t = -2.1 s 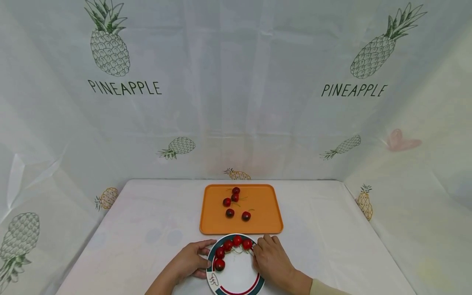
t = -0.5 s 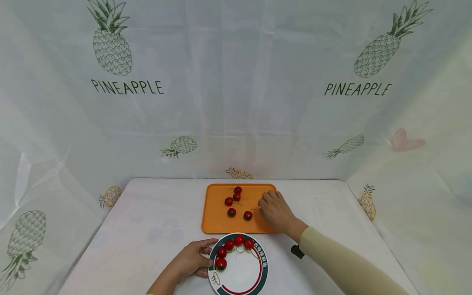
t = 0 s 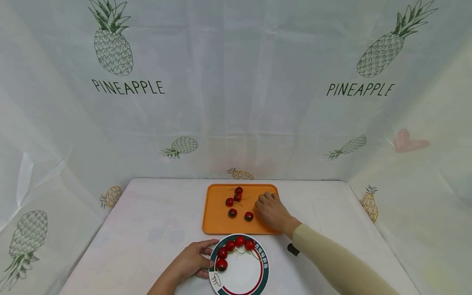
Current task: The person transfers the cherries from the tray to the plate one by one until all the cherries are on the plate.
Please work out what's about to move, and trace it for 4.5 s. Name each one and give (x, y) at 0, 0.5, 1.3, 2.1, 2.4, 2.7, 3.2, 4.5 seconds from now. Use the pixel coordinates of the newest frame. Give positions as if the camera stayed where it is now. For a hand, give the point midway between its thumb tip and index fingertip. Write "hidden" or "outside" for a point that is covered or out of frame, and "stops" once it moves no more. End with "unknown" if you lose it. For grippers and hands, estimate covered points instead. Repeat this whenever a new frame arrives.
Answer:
red cherry with stem: (249, 216) (249, 216) (248, 216) (252, 214) (255, 212) (257, 212) (252, 218) (226, 279)
right hand: (261, 211) (259, 212) (260, 213) (267, 212) (270, 212) (272, 213) (267, 218) (242, 276)

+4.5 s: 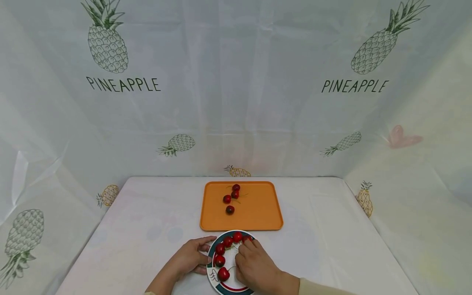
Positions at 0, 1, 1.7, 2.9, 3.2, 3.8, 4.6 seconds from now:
right hand: (239, 271) (244, 243) (251, 203) (249, 196) (249, 197) (250, 196) (251, 200)

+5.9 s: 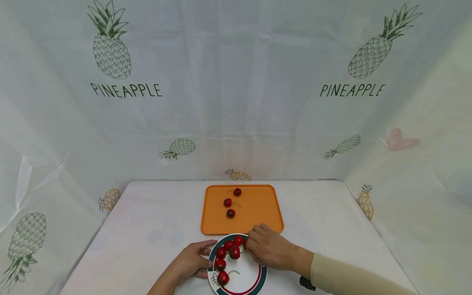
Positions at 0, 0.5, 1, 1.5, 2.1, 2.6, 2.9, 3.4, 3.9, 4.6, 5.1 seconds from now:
red cherry with stem: (235, 252) (234, 283) stops
right hand: (250, 256) (248, 280) (245, 280) (244, 281) (245, 280) (248, 234) (247, 210) (242, 203) stops

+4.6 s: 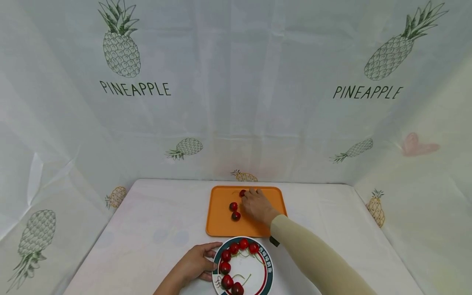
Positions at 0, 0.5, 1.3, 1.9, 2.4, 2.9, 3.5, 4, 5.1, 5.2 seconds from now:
red cherry with stem: (233, 206) (235, 205) (239, 200) (241, 205) (246, 228) (244, 262) (250, 288) stops
right hand: (247, 205) (249, 205) (253, 203) (256, 209) (260, 230) (258, 261) (261, 280) (259, 281) (260, 238) (261, 232)

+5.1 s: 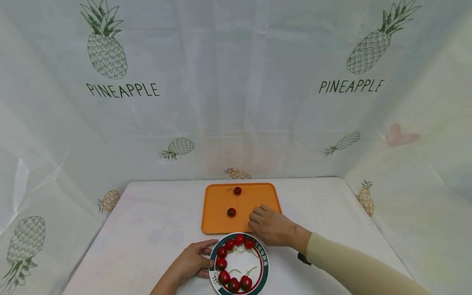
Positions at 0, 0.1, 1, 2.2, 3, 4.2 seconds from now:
dark red cherry with stem: (232, 212) (232, 212) (232, 212) (232, 212) (232, 212) (237, 224)
right hand: (254, 233) (254, 227) (240, 204) (239, 205) (243, 206) (247, 218)

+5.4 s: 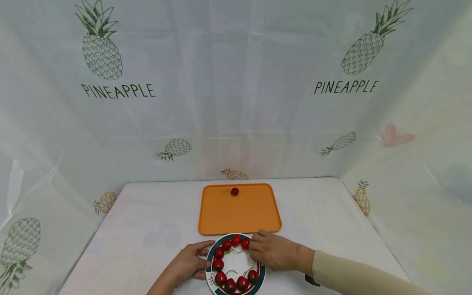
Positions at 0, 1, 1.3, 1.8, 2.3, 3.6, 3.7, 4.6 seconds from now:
right hand: (256, 264) (255, 249) (254, 234) (247, 208) (234, 192) (235, 201) (238, 203) (244, 188)

